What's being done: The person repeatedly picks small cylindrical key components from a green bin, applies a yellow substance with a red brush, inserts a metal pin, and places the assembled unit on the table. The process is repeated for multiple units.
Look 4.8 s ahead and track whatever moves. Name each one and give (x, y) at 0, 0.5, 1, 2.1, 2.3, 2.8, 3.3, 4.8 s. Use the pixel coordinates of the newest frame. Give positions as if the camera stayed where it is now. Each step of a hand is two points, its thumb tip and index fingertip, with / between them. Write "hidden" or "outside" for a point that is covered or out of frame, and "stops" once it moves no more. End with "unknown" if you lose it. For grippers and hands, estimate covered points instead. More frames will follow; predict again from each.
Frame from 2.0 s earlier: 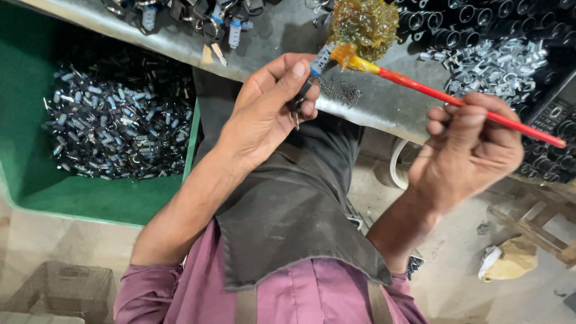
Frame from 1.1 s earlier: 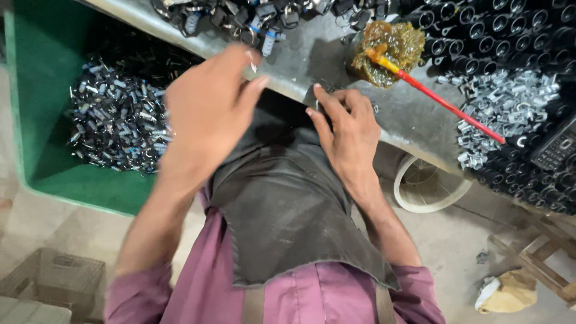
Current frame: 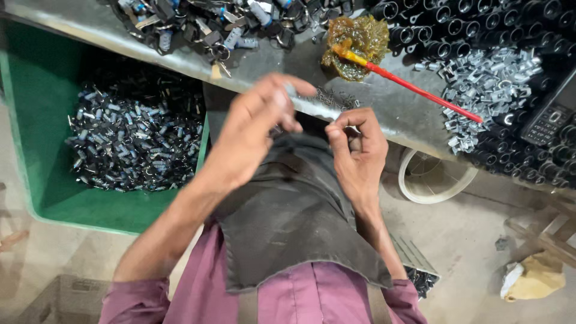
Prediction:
red-handled brush: (408, 85) (408, 85) (408, 85) (455, 90) (447, 102) (388, 90) stops
grey lock cylinder with key: (288, 92) (302, 125) (309, 130) (319, 74) (321, 73) (189, 167) hidden hidden
grey lock cylinder with key: (233, 38) (233, 38) (233, 38) (233, 38) (233, 38) (233, 38) (236, 40) (278, 83)
left hand: (288, 92)/(310, 90) (298, 134)/(308, 120) (303, 138)/(318, 126) (305, 73)/(319, 68) (300, 77)/(315, 72) (197, 159)/(201, 157) (250, 36)/(233, 18) (292, 74)/(283, 69)
right hand: (333, 126)/(339, 125) (313, 136)/(324, 131) (317, 138)/(327, 134) (467, 96)/(464, 92) (469, 104)/(464, 97) (314, 132)/(313, 113) (292, 110)/(293, 98) (311, 110)/(316, 107)

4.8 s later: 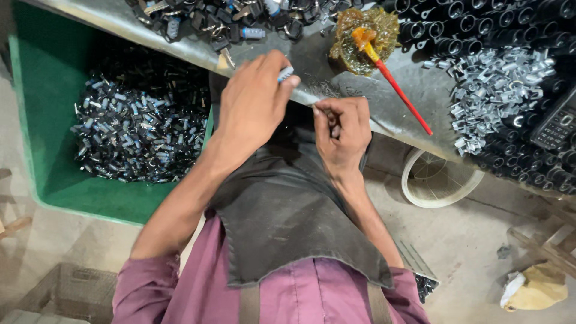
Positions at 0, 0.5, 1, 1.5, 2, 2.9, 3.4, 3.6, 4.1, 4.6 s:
red-handled brush: (396, 86) (396, 86) (396, 86) (467, 103) (451, 105) (406, 96) (406, 96) (406, 96) (406, 96) (447, 84)
grey lock cylinder with key: (284, 75) (297, 119) (307, 134) (314, 97) (326, 75) hidden hidden hidden hidden hidden
grey lock cylinder with key: (250, 33) (250, 33) (250, 33) (250, 33) (250, 33) (283, 91) (298, 117) (307, 125) (313, 138) (326, 65)
left hand: (299, 67)/(290, 62) (289, 128)/(302, 118) (295, 133)/(314, 130) (296, 106)/(303, 93) (304, 78)/(318, 78) (260, 30)/(260, 12) (294, 126)/(311, 111) (300, 131)/(312, 124) (307, 135)/(323, 127) (312, 64)/(330, 61)
right hand: (316, 105)/(321, 102) (303, 131)/(313, 126) (311, 149)/(333, 129) (465, 97)/(462, 93) (463, 109)/(461, 102) (287, 101)/(290, 85) (314, 135)/(326, 130) (315, 136)/(325, 130) (338, 145)/(359, 120) (471, 100)/(466, 93)

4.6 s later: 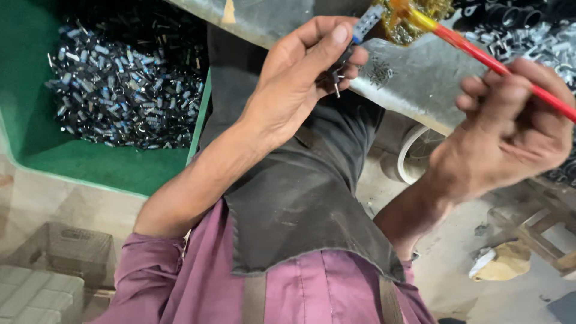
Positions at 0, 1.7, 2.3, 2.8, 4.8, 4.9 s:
red-handled brush: (493, 64) (431, 45) stops
grey lock cylinder with key: hidden outside (328, 102) (333, 103) hidden hidden
left hand: (343, 27)/(362, 25) outside (316, 111)/(333, 99) (321, 110)/(342, 100) unknown
right hand: (516, 84)/(511, 76) (341, 104)/(347, 103) (335, 112)/(347, 110) (341, 115)/(354, 112) (307, 78)/(317, 44) (307, 77)/(313, 56)

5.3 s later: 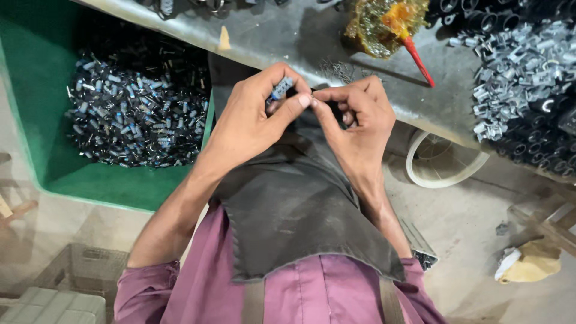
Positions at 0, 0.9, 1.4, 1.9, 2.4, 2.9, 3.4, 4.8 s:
red-handled brush: (415, 53) (415, 53) (415, 53) (492, 70) (491, 105) (437, 67) (437, 67) (463, 74)
grey lock cylinder with key: (281, 89) (307, 98) (319, 114) (331, 95) (350, 67) hidden hidden hidden
grey lock cylinder with key: hidden hidden hidden hidden hidden hidden (303, 12) (326, 81)
left hand: (303, 94)/(301, 91) (298, 105)/(308, 94) (308, 118)/(323, 110) (312, 103)/(316, 89) (325, 69)/(342, 70) (187, 129)/(189, 110) (312, 13)/outside (316, 92)/(323, 76)
right hand: (314, 103)/(322, 94) (313, 112)/(324, 108) (323, 125)/(343, 108) (498, 82)/(482, 65) (507, 102)/(497, 95) (299, 106)/(299, 78) (301, 101)/(305, 91) (476, 75)/(469, 60)

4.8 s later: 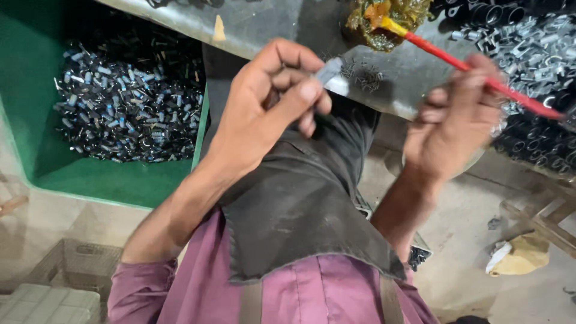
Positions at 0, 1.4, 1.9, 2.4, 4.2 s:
red-handled brush: (466, 68) (430, 63) stops
grey lock cylinder with key: hidden outside (307, 95) (321, 116) hidden
left hand: (315, 86)/(322, 68) outside (297, 103)/(311, 92) (312, 112)/(332, 105) unknown
right hand: (478, 70)/(471, 54) (297, 88)/(301, 52) (320, 118)/(330, 112) (328, 129)/(359, 109) (290, 85)/(307, 43)

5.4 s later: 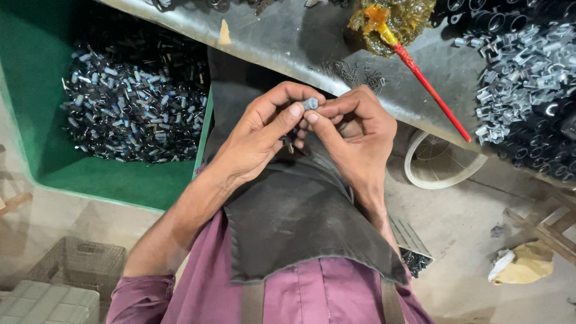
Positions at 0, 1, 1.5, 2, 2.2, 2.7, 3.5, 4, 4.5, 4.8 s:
red-handled brush: (423, 80) (491, 84) (427, 77) (427, 77) (427, 77) (427, 77) (427, 77) (427, 77) (478, 89) (491, 86)
grey lock cylinder with key: (309, 105) (348, 55) hidden hidden hidden hidden hidden hidden hidden hidden
grey lock cylinder with key: hidden hidden hidden (305, 26) (306, 104) (301, 109) (313, 101) (320, 109) (351, 55) (348, 62)
left hand: (298, 107)/(314, 103) (328, 47)/(350, 48) unknown
right hand: (313, 117)/(325, 113) (488, 78)/(483, 69) (318, 96)/(321, 72) (322, 105)/(331, 101) (332, 114)/(342, 111) (326, 121)/(333, 116) (318, 115)/(332, 110) (403, 105)/(412, 81) (513, 95)/(500, 90) (490, 79)/(480, 73)

